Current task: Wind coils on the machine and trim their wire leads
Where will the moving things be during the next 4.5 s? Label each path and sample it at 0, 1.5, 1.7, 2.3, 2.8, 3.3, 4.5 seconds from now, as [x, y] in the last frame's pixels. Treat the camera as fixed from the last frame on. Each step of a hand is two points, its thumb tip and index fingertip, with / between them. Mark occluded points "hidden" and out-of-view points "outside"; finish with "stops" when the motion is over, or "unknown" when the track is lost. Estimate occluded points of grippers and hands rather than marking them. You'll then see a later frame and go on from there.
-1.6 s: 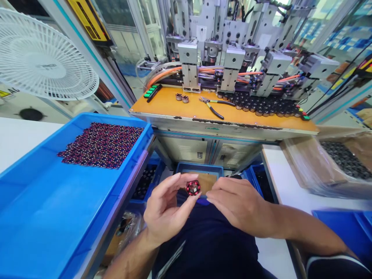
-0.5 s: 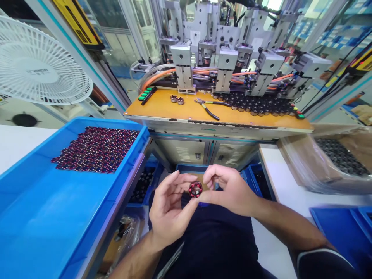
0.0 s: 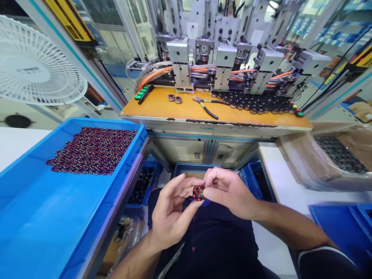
red wire-wound stator coil: [199, 193] [213, 209] [218, 213] [209, 206] [206, 207] [200, 208] [204, 213]
left hand: [198, 201]/[183, 174] [214, 218]/[216, 200] [219, 225]/[218, 218] [209, 218]/[208, 195] [207, 221]/[206, 200] [203, 227]/[203, 198] [205, 232]/[211, 206]
right hand: [204, 194]/[210, 191] [212, 205]/[211, 195] [202, 208]/[209, 205] [213, 190]/[222, 193] [211, 200]/[213, 205] [209, 204]/[212, 213] [217, 217]/[217, 215]

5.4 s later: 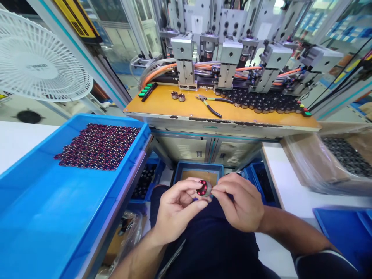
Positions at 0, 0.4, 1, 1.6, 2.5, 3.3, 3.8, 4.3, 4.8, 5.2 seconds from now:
red wire-wound stator coil: [204, 189] [202, 202] [204, 199] [204, 197] [205, 194] [198, 184] [208, 176] [207, 182] [204, 184] [204, 188]
left hand: [206, 205]/[202, 190] [187, 205]/[205, 195] [182, 218]/[187, 196] [185, 206]/[184, 192] [196, 192]/[207, 192] [200, 196]/[191, 185] [184, 175]/[181, 159] [209, 191]/[210, 175] [206, 193]/[207, 182] [203, 195]/[209, 187]
right hand: [217, 189]/[212, 194] [213, 202]/[211, 207] [215, 195]/[212, 202] [218, 188]/[214, 194] [214, 187]/[213, 194] [202, 195]/[211, 197] [208, 184]/[207, 174] [213, 189]/[211, 182] [216, 182]/[216, 189] [225, 184]/[216, 180]

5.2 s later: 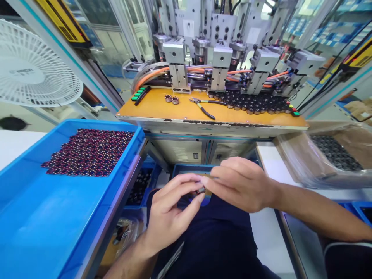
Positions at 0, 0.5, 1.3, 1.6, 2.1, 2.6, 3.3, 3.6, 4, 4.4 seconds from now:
red wire-wound stator coil: [200, 188] [193, 187] [174, 182] [178, 180] [185, 182] [187, 182] [190, 185] [192, 187] [191, 187] [188, 185]
green and black cutting pliers: [203, 105] [203, 105] [212, 120] [217, 183] [214, 203] [215, 203] [220, 203] [218, 202] [217, 202] [219, 197]
left hand: [200, 196]/[204, 188] [192, 196]/[197, 191] [174, 191]/[175, 185] [178, 188]/[180, 183] [184, 191]/[187, 185] [186, 190]/[189, 185] [188, 197]/[171, 186] [188, 199]/[171, 184] [189, 199]/[169, 180] [188, 196]/[168, 175]
right hand: [220, 184]/[212, 180] [204, 148]/[211, 153] [214, 131]/[211, 119] [222, 197]/[211, 176] [221, 226]/[202, 192] [219, 221]/[201, 201] [233, 223]/[213, 192] [231, 223]/[211, 192] [229, 223]/[208, 193] [226, 214]/[208, 197]

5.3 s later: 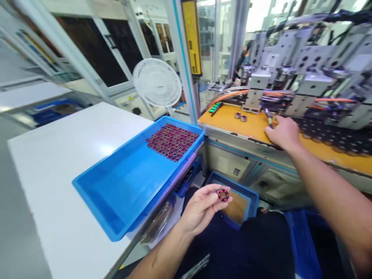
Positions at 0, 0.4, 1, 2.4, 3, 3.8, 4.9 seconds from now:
red wire-wound stator coil: [223, 195] [154, 167] [140, 146] hidden hidden hidden hidden
green and black cutting pliers: [270, 121] [266, 122] [267, 122] [263, 124] [268, 126] stops
copper wire-wound stator coil: [237, 115] [237, 115] [237, 115] hidden [235, 192] [237, 201] [254, 215]
left hand: [219, 196]/[220, 188] [160, 167]/[157, 166] [144, 142]/[139, 142] [227, 105]/[222, 103] [236, 199]/[230, 170] [240, 209]/[230, 175] [257, 225]/[256, 197]
right hand: [267, 127]/[273, 123] [265, 127]/[271, 126] [264, 128]/[270, 125] [260, 127]/[264, 123] [276, 183]/[270, 164] [273, 254]/[266, 245] [271, 221]/[273, 232]

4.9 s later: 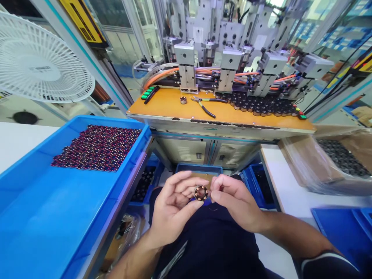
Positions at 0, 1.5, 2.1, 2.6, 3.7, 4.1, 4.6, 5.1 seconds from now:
copper wire-wound stator coil: [201, 193] [209, 210] [206, 204] [207, 206] [201, 212] [203, 213] [207, 200] [209, 199]
left hand: [201, 202]/[193, 177] [209, 219]/[213, 200] [206, 215]/[208, 193] [208, 217]/[209, 198] [202, 229]/[207, 203] [203, 228]/[209, 205] [211, 217]/[208, 185] [204, 223]/[201, 209]
right hand: [210, 193]/[216, 200] [201, 195]/[205, 195] [205, 187]/[216, 189] [212, 198]/[214, 201] [220, 204]/[213, 197] [221, 210]/[217, 214] [218, 199]/[216, 202] [221, 192]/[220, 196]

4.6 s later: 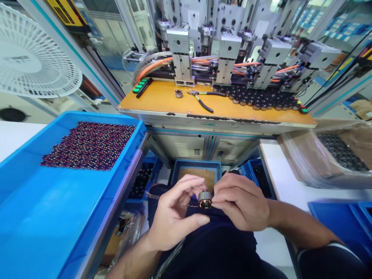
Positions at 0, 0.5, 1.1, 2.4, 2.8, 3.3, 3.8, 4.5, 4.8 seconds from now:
copper wire-wound stator coil: [205, 200] [207, 198] [210, 189] [217, 188] [221, 186] [215, 184] [210, 180] [219, 181] [216, 182]
left hand: [210, 219]/[206, 186] [202, 227]/[198, 213] [211, 204]/[208, 188] [214, 194]/[219, 187] [203, 191]/[210, 177] [216, 192]/[206, 189] [212, 193]/[205, 182] [209, 198]/[192, 157] [215, 195]/[215, 173]
right hand: [216, 201]/[214, 204] [220, 193]/[218, 198] [223, 190]/[221, 194] [232, 188]/[228, 191] [231, 181]/[231, 188] [229, 179]/[231, 187] [215, 191]/[222, 192] [219, 192]/[221, 178] [217, 186]/[220, 183]

